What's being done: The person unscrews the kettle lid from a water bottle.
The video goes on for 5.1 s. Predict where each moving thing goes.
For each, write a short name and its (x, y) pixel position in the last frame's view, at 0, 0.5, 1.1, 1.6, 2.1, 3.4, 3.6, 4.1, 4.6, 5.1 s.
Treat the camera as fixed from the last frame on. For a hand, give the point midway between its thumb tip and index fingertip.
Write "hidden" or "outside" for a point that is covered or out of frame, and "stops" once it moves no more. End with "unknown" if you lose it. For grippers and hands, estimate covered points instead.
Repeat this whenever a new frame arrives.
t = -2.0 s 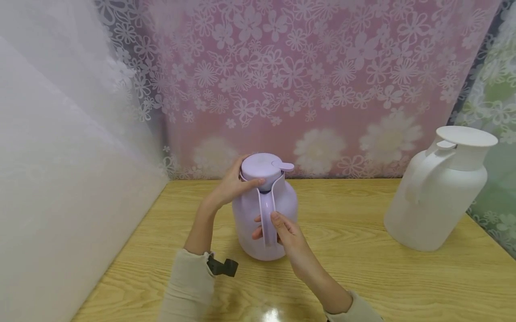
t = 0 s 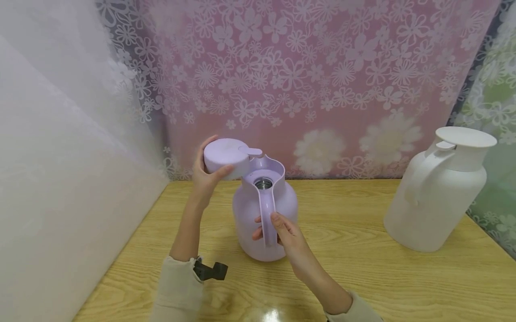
purple kettle lid: (227, 157) (212, 169) (200, 188) (196, 200) (193, 205) (192, 210) (195, 212) (204, 216) (212, 226) (214, 230)
left hand: (231, 150) (216, 165) (202, 184) (199, 194) (194, 198) (196, 202) (200, 204) (218, 213) (223, 224) (223, 229)

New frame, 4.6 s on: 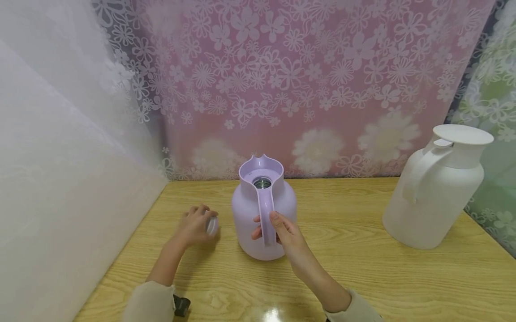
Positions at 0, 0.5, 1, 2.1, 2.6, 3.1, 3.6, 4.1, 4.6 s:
left hand: (222, 224) (222, 229) (226, 226) (229, 220) (225, 202) (230, 181) (285, 177) (355, 191) (393, 190)

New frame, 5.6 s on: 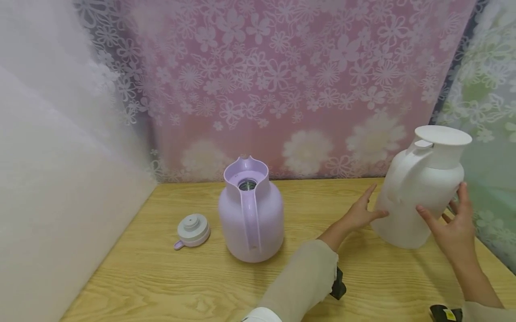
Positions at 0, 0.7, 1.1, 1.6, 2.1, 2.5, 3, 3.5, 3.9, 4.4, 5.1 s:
white kettle: (418, 191) (419, 190) (419, 190) (417, 189) (407, 187) (395, 191) (381, 195) (367, 195) (361, 196) (356, 198) (357, 201)
white kettle lid: (443, 136) (443, 136) (443, 136) (439, 134) (432, 131) (420, 133) (402, 138) (383, 138) (376, 140) (367, 144) (370, 149)
left hand: (387, 196) (395, 197) (397, 197) (392, 198) (384, 200) (375, 204) (365, 211) (355, 213) (352, 214) (347, 218) (352, 224)
right hand: (445, 195) (437, 200) (438, 200) (436, 199) (430, 199) (419, 202) (407, 205) (396, 203) (391, 201) stops

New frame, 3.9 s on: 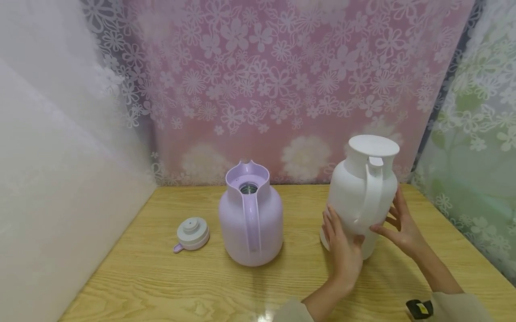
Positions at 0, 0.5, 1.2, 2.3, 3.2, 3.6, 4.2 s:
white kettle: (360, 199) (355, 201) (357, 205) (358, 206) (354, 209) stops
left hand: (350, 218) (346, 222) (351, 228) (338, 209) (388, 160) (393, 167) (406, 163)
right hand: (388, 205) (383, 205) (386, 205) (411, 192) (380, 203) stops

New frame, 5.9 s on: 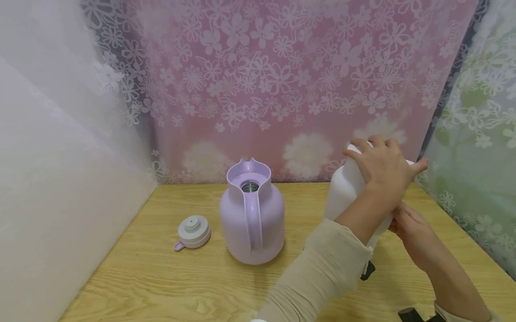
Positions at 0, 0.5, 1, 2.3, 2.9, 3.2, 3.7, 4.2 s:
left hand: (413, 154) (412, 158) (398, 159) (403, 156) (402, 158) (404, 157) (404, 151) (405, 152)

